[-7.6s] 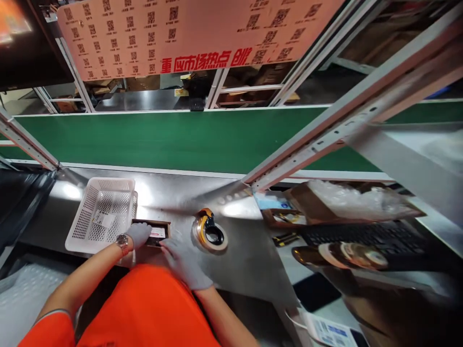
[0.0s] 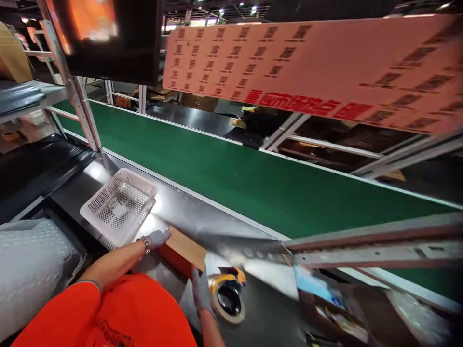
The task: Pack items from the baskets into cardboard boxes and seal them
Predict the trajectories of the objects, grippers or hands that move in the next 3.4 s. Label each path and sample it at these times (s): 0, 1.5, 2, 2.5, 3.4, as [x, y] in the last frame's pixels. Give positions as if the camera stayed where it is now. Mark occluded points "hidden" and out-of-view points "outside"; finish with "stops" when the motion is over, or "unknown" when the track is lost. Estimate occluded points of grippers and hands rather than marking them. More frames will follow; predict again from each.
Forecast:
white shipping label: [118, 208] [118, 208] [165, 262] [209, 324] [198, 345]

